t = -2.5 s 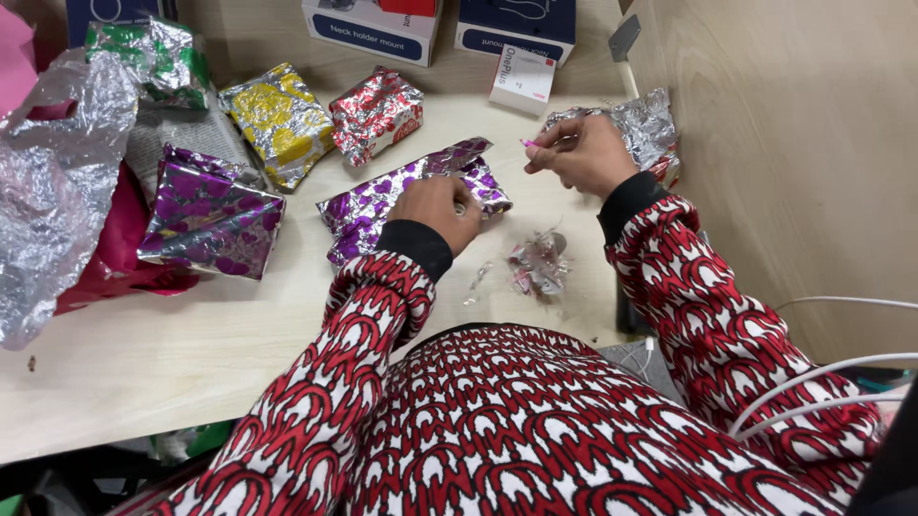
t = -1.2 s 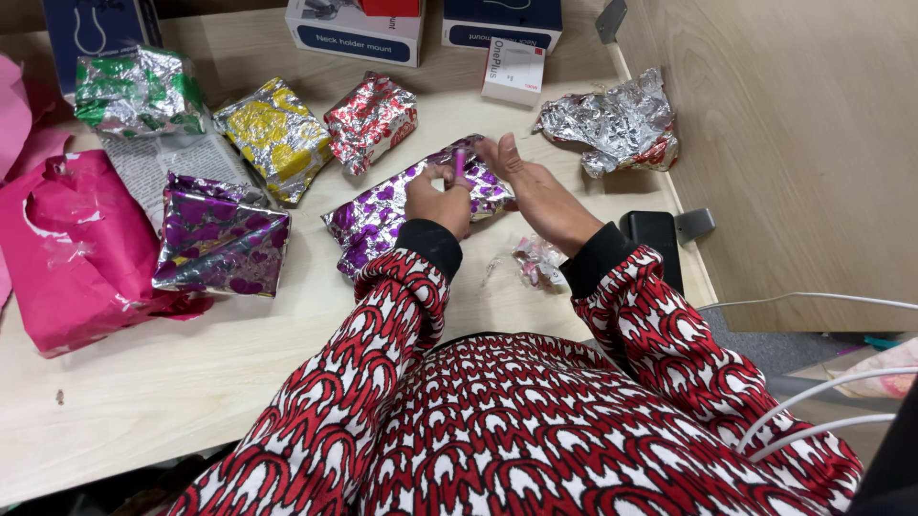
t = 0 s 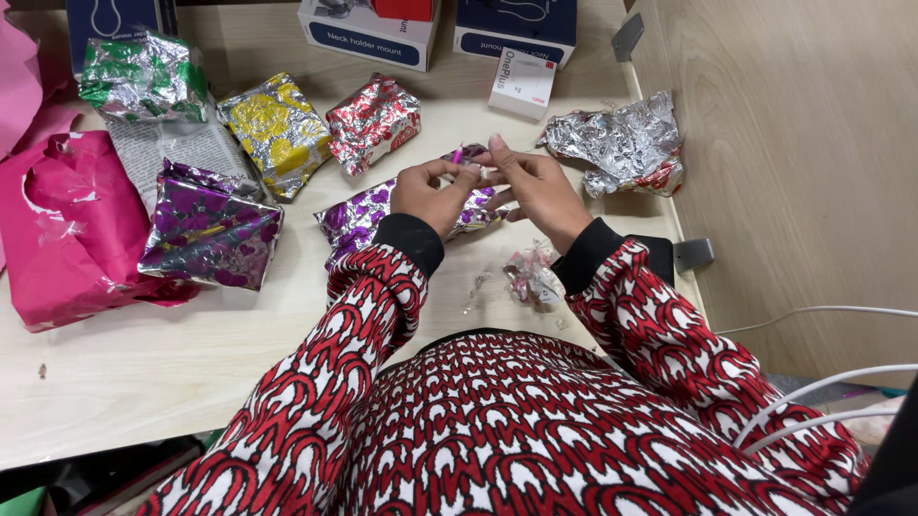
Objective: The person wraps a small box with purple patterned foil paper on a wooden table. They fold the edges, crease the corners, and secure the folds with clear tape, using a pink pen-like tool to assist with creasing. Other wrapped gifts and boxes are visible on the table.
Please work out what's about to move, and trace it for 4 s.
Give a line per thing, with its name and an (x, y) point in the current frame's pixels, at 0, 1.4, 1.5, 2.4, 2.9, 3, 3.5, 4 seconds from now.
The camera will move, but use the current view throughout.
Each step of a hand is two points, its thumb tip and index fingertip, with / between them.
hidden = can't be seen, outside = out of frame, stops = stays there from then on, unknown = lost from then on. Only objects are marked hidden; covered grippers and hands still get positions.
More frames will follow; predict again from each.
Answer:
box wrapped in purple patterned foil: (394, 209) (402, 200) (414, 202) (447, 208) (444, 170) (450, 163) (448, 155) (459, 164)
pink pen-like tool: (456, 158) (349, 227) (342, 231) (393, 243) (381, 191) (387, 183) (385, 175) (402, 162)
left hand: (473, 171)/(463, 181) (385, 240)/(355, 251) (390, 230)/(360, 235) (417, 198)/(389, 200) (417, 173)/(378, 142) (430, 175)/(387, 129) (423, 175)/(381, 131) (441, 194)/(397, 129)
right hand: (497, 148)/(486, 162) (440, 217)/(459, 144) (447, 224)/(476, 153) (455, 222)/(486, 151) (467, 179)/(499, 111) (479, 156)/(509, 93) (524, 107)/(528, 103) (493, 148)/(514, 92)

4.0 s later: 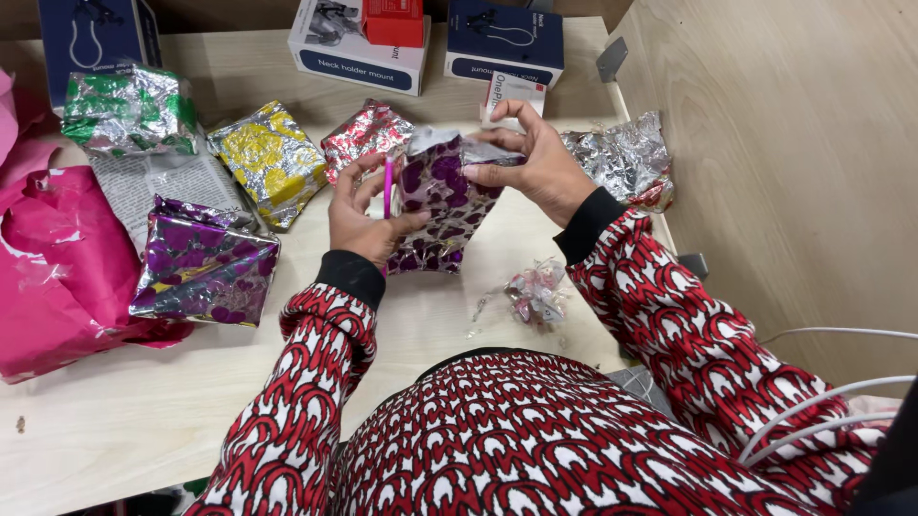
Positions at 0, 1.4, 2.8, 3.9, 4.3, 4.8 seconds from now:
box wrapped in purple patterned foil: (439, 198) (426, 218) (426, 221) (420, 204) (415, 214) (419, 229)
pink pen-like tool: (387, 192) (385, 165) hidden hidden hidden (374, 179)
small roll of clear tape: hidden (377, 200) (364, 228) (360, 192) (349, 199) (360, 201)
left hand: (427, 222)/(382, 160) (425, 217)/(379, 146) (417, 229)/(370, 181) (412, 198)/(372, 150) (403, 205)/(366, 162) (407, 213)/(381, 168)
right hand: (474, 177)/(492, 122) (460, 208)/(470, 154) (456, 214)/(458, 168) (449, 182)/(470, 132) (444, 206)/(462, 129) (448, 206)/(454, 140)

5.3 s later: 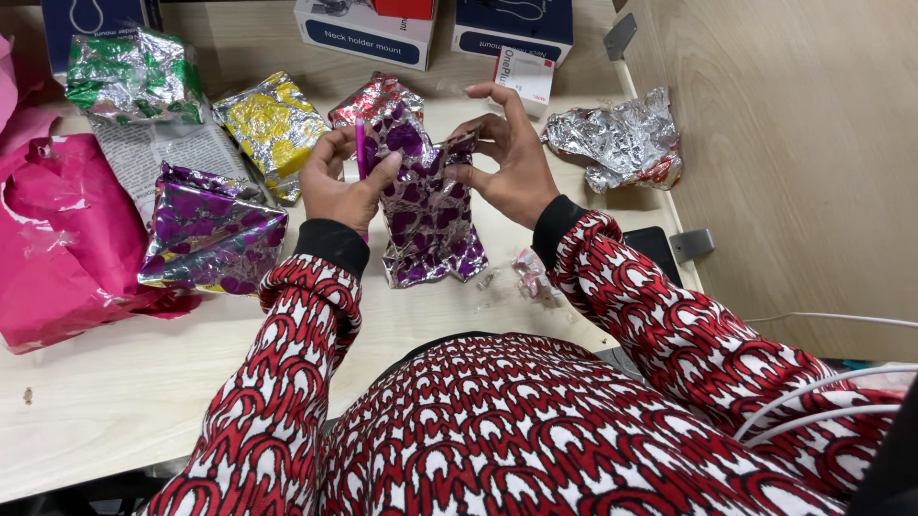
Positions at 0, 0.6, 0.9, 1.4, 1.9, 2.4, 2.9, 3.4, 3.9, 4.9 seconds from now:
box wrapped in purple patterned foil: (426, 204) (423, 201) (420, 180) (418, 194) (419, 199) (442, 202) stops
pink pen-like tool: (360, 155) (367, 154) (370, 156) (358, 163) (372, 232) (430, 165) stops
left hand: (398, 158)/(365, 131) (398, 159)/(373, 153) (402, 158)/(377, 144) (379, 162)/(363, 161) (370, 161)/(369, 172) (460, 208)/(440, 159) (456, 218)/(428, 178) stops
right hand: (446, 178)/(468, 99) (452, 166)/(473, 108) (446, 153)/(466, 107) (440, 162)/(465, 127) (447, 158)/(467, 138) (456, 162)/(472, 139) (467, 159)/(463, 158) (488, 155)/(474, 172) (477, 171)/(480, 186) (479, 184)/(482, 204)

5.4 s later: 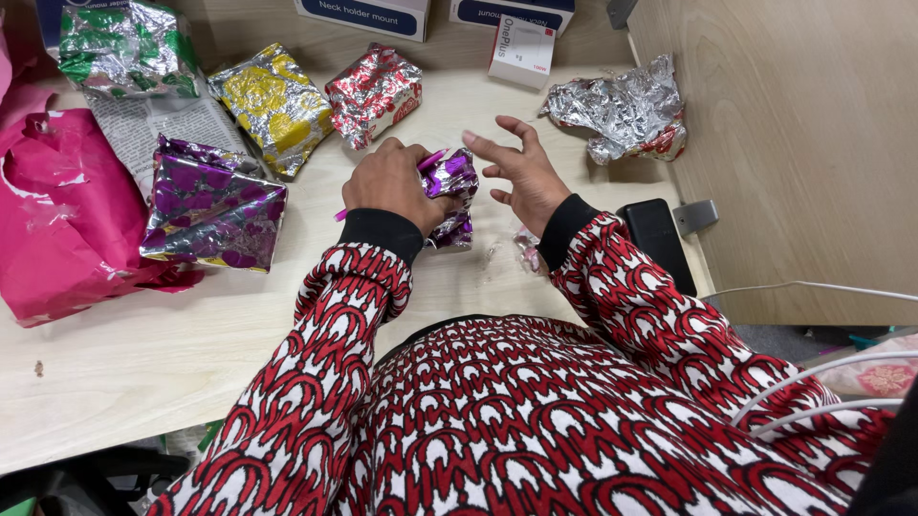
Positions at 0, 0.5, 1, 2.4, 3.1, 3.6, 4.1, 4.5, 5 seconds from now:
box wrapped in purple patterned foil: (448, 193) (445, 190) (428, 207) (406, 159) stops
pink pen-like tool: (426, 163) (424, 160) (396, 106) (452, 110) (473, 161) (476, 140) (455, 125) (455, 127) (446, 169)
small roll of clear tape: hidden hidden (381, 138) (388, 109) (400, 129) (392, 132) (404, 135) (394, 137) (412, 188)
left hand: (457, 208)/(425, 166) (459, 215)/(424, 160) (430, 152)/(379, 86) (415, 132)/(391, 75) (413, 146)/(416, 103) (416, 151)/(382, 81) (424, 164)/(400, 90) (418, 165)/(401, 93) (440, 207)/(423, 162)
right hand: (475, 145)/(496, 129) (464, 160)/(476, 137) (452, 119)/(434, 113) (417, 118)/(413, 105) (428, 128)/(432, 144) (429, 117)/(425, 111) (418, 142)/(412, 116) (421, 141)/(416, 124) (421, 182)/(425, 160)

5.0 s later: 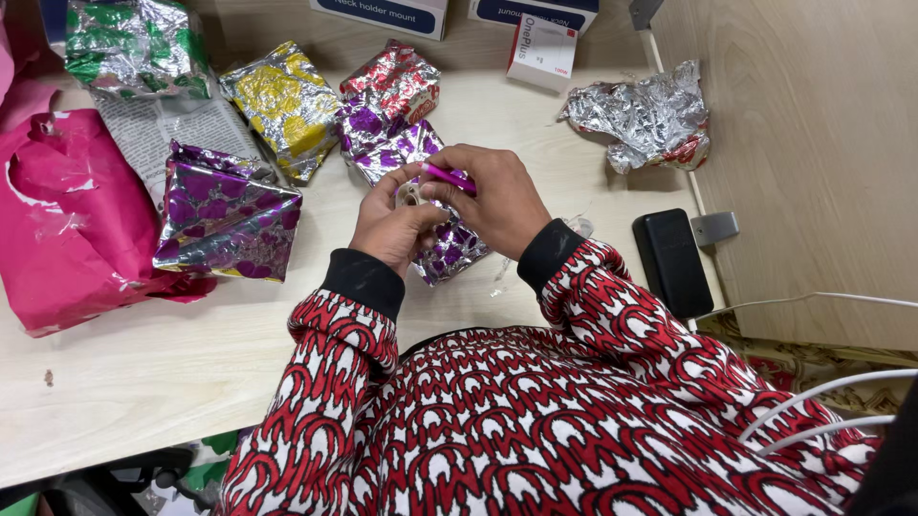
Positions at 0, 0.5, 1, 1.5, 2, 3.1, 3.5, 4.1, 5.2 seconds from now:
pink pen-like tool: (449, 178) (457, 189) (455, 186) (464, 188) (476, 185) (478, 177) (485, 172) (473, 164) (457, 168)
small roll of clear tape: (416, 196) (417, 196) (423, 194) (416, 208) (426, 193) (427, 183) (436, 182) (436, 177) (414, 175)
left hand: (444, 214)/(428, 170) (445, 211)/(422, 170) (439, 204)/(424, 175) (439, 223)/(424, 203) (456, 201)/(428, 177) (459, 190)/(426, 167) (462, 189)/(433, 166) (465, 186)/(430, 161) (440, 187)/(420, 163)
right hand: (424, 191)/(429, 169) (428, 192)/(433, 190) (435, 185)/(438, 183) (439, 194)/(441, 181) (450, 192)/(453, 186) (451, 186)/(451, 182) (457, 179)/(459, 179) (461, 167)/(463, 161) (434, 167)/(433, 167)

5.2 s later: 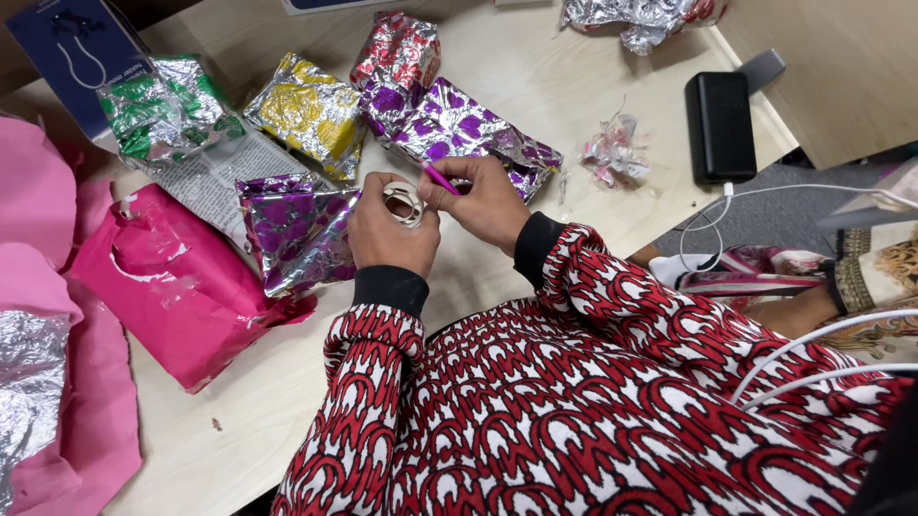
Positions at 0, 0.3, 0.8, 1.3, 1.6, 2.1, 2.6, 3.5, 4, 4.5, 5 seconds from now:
pink pen-like tool: (442, 179) (441, 180) (446, 183) (471, 214) (463, 198) (462, 186) (465, 182) (463, 149) (450, 209) (451, 197) (440, 127)
small roll of clear tape: (403, 204) (409, 206) (420, 206) (429, 209) (422, 208) (415, 193) (422, 203) (405, 202) (404, 233) (390, 252) (396, 215)
left hand: (431, 205)/(403, 190) (435, 200)/(406, 190) (443, 208)/(429, 195) (439, 220)/(428, 202) (451, 227)/(430, 207) (429, 173)/(429, 195) (436, 190)/(436, 199) (415, 181)/(426, 215) (411, 221)/(411, 217) (405, 240)/(412, 242) (400, 212)/(408, 210)
right hand: (418, 190)/(419, 187) (422, 185)/(423, 181) (432, 187)/(428, 203) (441, 177)/(429, 189) (430, 164)/(428, 186) (428, 147)/(426, 165) (434, 152)/(430, 159) (435, 131)/(430, 123) (397, 201)/(393, 210) (419, 223)/(419, 216) (419, 164)/(419, 155)

